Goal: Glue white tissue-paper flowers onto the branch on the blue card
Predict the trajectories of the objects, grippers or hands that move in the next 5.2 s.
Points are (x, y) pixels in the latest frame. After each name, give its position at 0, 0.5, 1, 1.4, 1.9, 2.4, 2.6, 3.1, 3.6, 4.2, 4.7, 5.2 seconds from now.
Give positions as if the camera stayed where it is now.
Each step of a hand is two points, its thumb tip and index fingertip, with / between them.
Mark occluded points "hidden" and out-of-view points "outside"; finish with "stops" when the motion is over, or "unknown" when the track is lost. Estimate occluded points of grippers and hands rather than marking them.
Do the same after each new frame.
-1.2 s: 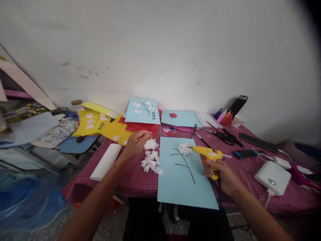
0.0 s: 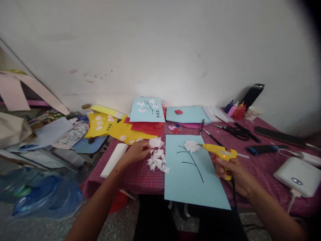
yellow hot glue gun: (222, 154) (220, 155) (193, 154) (186, 148) (185, 149) (186, 150) (186, 151) (185, 150) (185, 150) (185, 151) (209, 150) (220, 155)
white tissue-paper petal: hidden (164, 136) (171, 144) (169, 143) (169, 144) (170, 145) (170, 145) (170, 145) (170, 145) (170, 146) (173, 148) (175, 153)
left hand: (148, 150)/(149, 153) (162, 136)/(162, 137) (167, 144)/(169, 144) (166, 142)/(168, 144) (167, 144)/(168, 145) (168, 144)/(169, 146) (168, 144)/(169, 146) (168, 145)/(169, 146) (168, 145)/(169, 146) (168, 146)/(169, 147) (169, 147)/(171, 149) (172, 152)/(175, 155)
right hand: (216, 159)/(211, 159) (217, 160)/(211, 162) (192, 163)/(199, 166) (188, 157)/(190, 159) (187, 156)/(189, 160) (188, 158)/(190, 161) (188, 158)/(190, 161) (188, 159)/(191, 162) (186, 159)/(192, 163) (187, 159)/(190, 161) (204, 156)/(209, 165) (214, 159)/(215, 167)

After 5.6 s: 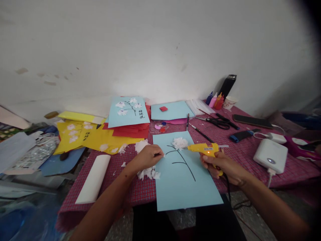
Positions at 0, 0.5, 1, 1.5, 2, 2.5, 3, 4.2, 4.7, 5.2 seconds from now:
yellow hot glue gun: (207, 151) (207, 150) (207, 151) (208, 151) (207, 150) (208, 150) (209, 150) (205, 147) (179, 137) (175, 133)
white tissue-paper petal: hidden hidden hidden hidden hidden hidden hidden (148, 145) (153, 137) (151, 139)
left hand: (162, 156)/(164, 158) (162, 156)/(164, 159) (162, 160)/(167, 154) (165, 157)/(165, 158) (164, 156)/(164, 159) (150, 147)/(153, 145) (144, 152)/(145, 155) (147, 146)/(149, 141) (154, 138)/(155, 133) (152, 141)/(154, 137)
right hand: (202, 156)/(202, 162) (202, 157)/(203, 162) (202, 156)/(202, 161) (203, 157)/(203, 161) (203, 157)/(202, 161) (203, 157)/(201, 159) (204, 157)/(202, 159) (202, 159)/(199, 158) (180, 144)/(185, 148) (176, 136)/(181, 144)

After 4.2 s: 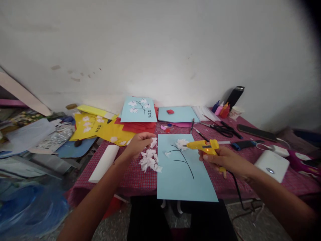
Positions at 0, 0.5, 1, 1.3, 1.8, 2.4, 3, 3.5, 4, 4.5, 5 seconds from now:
yellow hot glue gun: (206, 147) (183, 136) (180, 133) (181, 136) (176, 138) (172, 139) (172, 140) (172, 140) (174, 140) (178, 141) (180, 141)
white tissue-paper petal: (154, 140) (160, 134) (157, 136) stops
left hand: (153, 141)/(156, 137) (160, 134)/(161, 131) (158, 138)/(160, 134) (158, 137)/(160, 134) (159, 136)/(159, 136) stops
right hand: (202, 156)/(200, 156) (184, 141)/(187, 146) (180, 135)/(185, 143) (181, 139)/(185, 146) (176, 141)/(185, 146) (172, 143)/(180, 146) (172, 144)/(181, 147) (173, 144)/(183, 147) (175, 144)/(185, 147) (178, 146)/(188, 149) (181, 146)/(192, 149)

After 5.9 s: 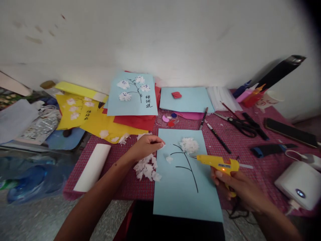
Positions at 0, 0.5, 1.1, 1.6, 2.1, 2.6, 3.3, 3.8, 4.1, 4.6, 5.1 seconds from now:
white tissue-paper petal: (164, 144) (169, 150) (170, 152) stops
white tissue-paper petal: hidden hidden hidden hidden hidden hidden hidden (150, 151) (163, 151) (166, 150) (167, 151)
left hand: (163, 145)/(164, 146) (167, 149)/(169, 150) (167, 151)/(170, 153) (167, 151)/(171, 153) (165, 146)/(170, 142) (142, 143)/(146, 140) (144, 154)/(146, 157) (147, 152)/(148, 153) (159, 151)/(160, 152) (162, 150)/(163, 151) (162, 151)/(165, 149)

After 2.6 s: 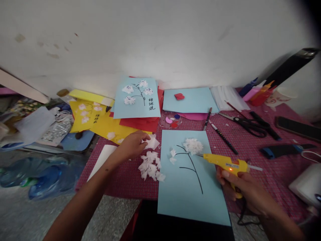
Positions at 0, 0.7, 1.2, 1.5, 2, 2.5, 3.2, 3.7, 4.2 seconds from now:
white tissue-paper petal: hidden hidden (154, 152) (166, 151) (169, 151) stops
left hand: (146, 144)/(150, 141) (148, 154)/(150, 157) (150, 152)/(151, 154) (162, 151)/(163, 153) (166, 151)/(167, 152) (166, 152)/(169, 149) (166, 152)/(167, 153) (167, 151)/(168, 152) (163, 148)/(167, 146)

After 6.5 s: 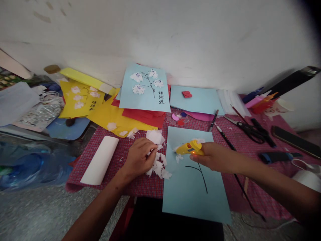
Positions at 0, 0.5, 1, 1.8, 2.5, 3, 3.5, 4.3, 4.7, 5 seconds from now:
yellow hot glue gun: (190, 149) (213, 156) (219, 161) stops
white tissue-paper petal: hidden hidden hidden (171, 155) (176, 152) stops
white tissue-paper petal: hidden hidden hidden hidden hidden hidden (168, 162) (171, 158) stops
left hand: (155, 150)/(158, 150) (159, 157)/(163, 159) (164, 159)/(162, 162) (169, 150)/(174, 154) (175, 147)/(179, 151) (170, 152)/(177, 156) (168, 164)/(167, 163) (168, 154)/(172, 157) (170, 153)/(172, 155) (169, 153)/(172, 155)
right hand: (190, 156)/(204, 164) (211, 163)/(212, 174) (216, 167)/(211, 174) stops

